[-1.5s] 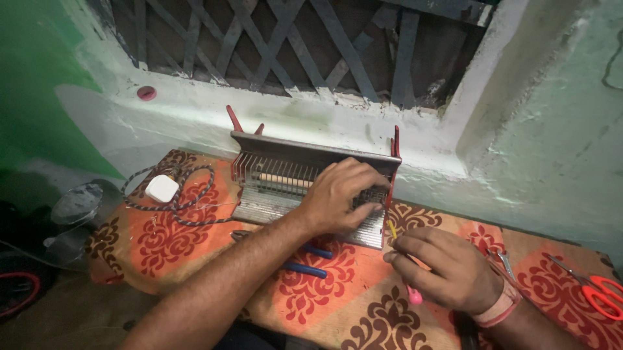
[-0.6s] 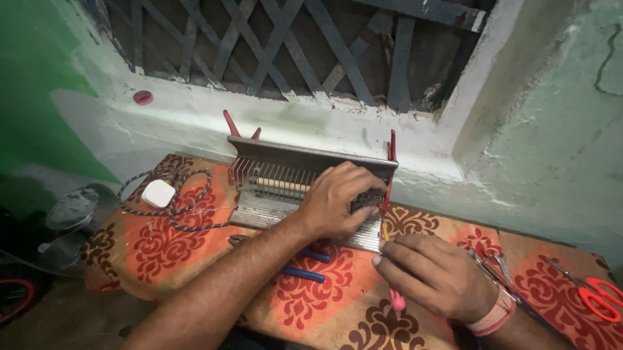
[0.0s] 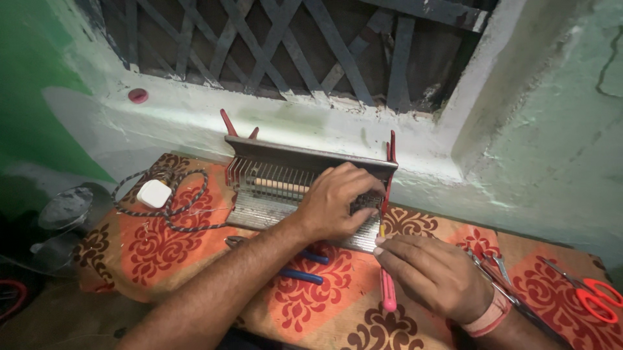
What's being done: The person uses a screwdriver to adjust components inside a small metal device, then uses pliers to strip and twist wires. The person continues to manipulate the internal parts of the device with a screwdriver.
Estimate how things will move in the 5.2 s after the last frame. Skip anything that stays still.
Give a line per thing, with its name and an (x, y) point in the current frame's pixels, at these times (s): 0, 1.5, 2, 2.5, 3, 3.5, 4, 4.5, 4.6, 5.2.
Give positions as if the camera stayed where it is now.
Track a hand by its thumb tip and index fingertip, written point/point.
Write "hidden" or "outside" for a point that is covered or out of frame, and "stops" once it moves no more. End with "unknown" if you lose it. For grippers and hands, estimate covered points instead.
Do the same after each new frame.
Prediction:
pink-handled screwdriver: (386, 278) (392, 278) (390, 276) (395, 272) (395, 276) (403, 274) (396, 273) (403, 275) (401, 273) (395, 276)
left hand: (370, 214)/(378, 192) (372, 226)/(390, 187) stops
right hand: (396, 270)/(383, 250) (390, 266)/(390, 251) (393, 267)/(390, 250) (398, 267)/(386, 242) (394, 263)/(390, 242) (397, 263)/(389, 242) (391, 257)/(392, 239) (392, 253)/(401, 245) (392, 252)/(398, 242) (392, 256)/(387, 235)

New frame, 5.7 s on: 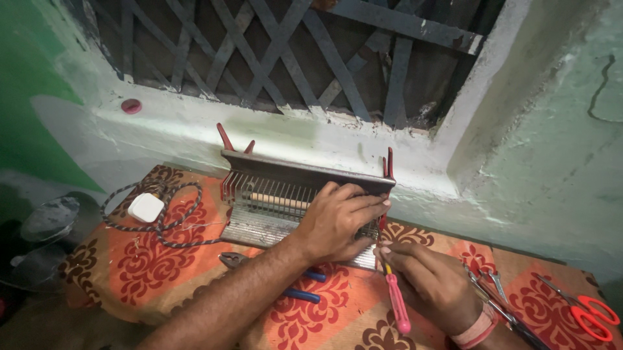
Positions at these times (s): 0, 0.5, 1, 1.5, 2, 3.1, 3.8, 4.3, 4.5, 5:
pink-handled screwdriver: (395, 294) (396, 292) (477, 236) (471, 229) (467, 247) (412, 304) (391, 302) (394, 302) (396, 303) (400, 304)
left hand: (368, 241)/(385, 203) (369, 241)/(385, 203) (368, 241)/(380, 208) (380, 230)/(379, 221) (377, 228)/(374, 216) (368, 241)/(384, 202) stops
right hand: (389, 271)/(388, 251) (384, 271)/(389, 251) (424, 230)/(429, 223) (428, 231)/(434, 229) (418, 237)/(419, 229) (395, 276)/(388, 253) (387, 274)/(379, 255) stops

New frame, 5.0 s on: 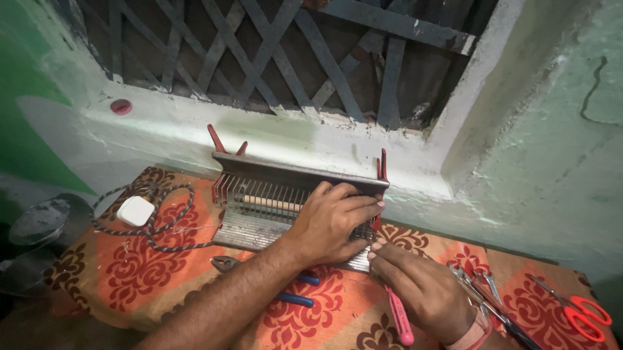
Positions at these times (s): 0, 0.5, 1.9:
pink-handled screwdriver: (396, 306) (398, 307) (418, 232)
right hand: (380, 279)/(375, 257) (380, 279)/(376, 257) (416, 270)/(410, 260)

